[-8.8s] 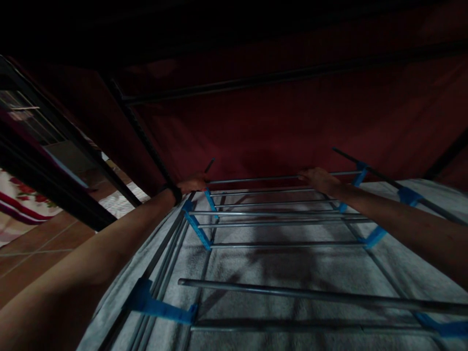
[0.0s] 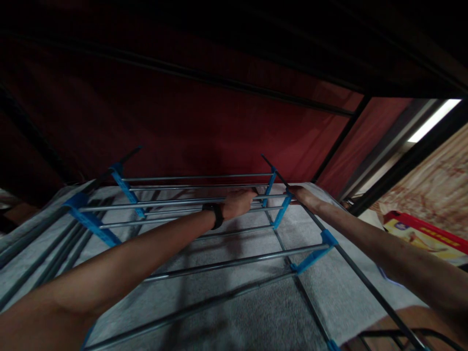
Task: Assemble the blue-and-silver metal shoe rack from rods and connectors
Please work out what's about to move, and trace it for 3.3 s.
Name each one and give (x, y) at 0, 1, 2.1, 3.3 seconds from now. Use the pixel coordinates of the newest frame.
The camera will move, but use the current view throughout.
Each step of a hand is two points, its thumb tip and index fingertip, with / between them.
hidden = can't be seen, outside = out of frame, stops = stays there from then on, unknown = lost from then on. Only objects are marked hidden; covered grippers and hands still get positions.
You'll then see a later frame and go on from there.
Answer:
blue-and-silver shoe rack frame: (205, 239) (212, 236) (217, 230) (216, 232)
left hand: (249, 202)/(255, 203) (117, 168)/(116, 174) (126, 165)/(123, 173) (139, 177)/(135, 176)
right hand: (286, 190)/(280, 191) (200, 182)/(194, 176) (177, 181)/(173, 182) unknown

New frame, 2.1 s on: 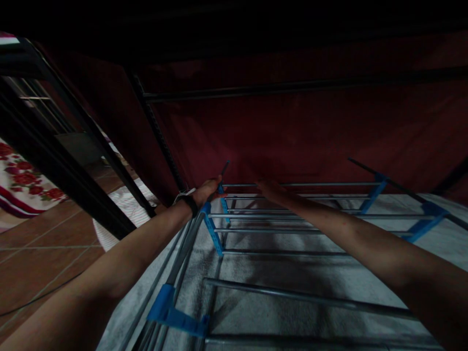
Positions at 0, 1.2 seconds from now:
left hand: (223, 175)/(222, 182) (232, 185)/(229, 184)

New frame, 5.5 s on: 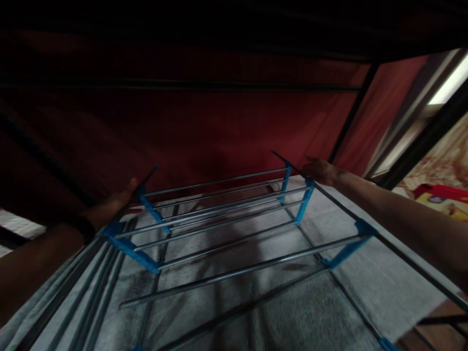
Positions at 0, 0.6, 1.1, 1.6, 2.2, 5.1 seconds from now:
blue-and-silver shoe rack frame: (234, 239) (238, 244) (249, 284) (257, 292) (264, 291) (261, 283)
silver metal rod: (252, 268) (252, 268) (252, 268) (274, 283) (279, 305) (278, 296)
right hand: (307, 159)/(298, 168) (302, 166)/(301, 176) (291, 241)/(277, 227) (238, 277)/(231, 275) (236, 289)/(232, 289) (130, 342)/(128, 328)

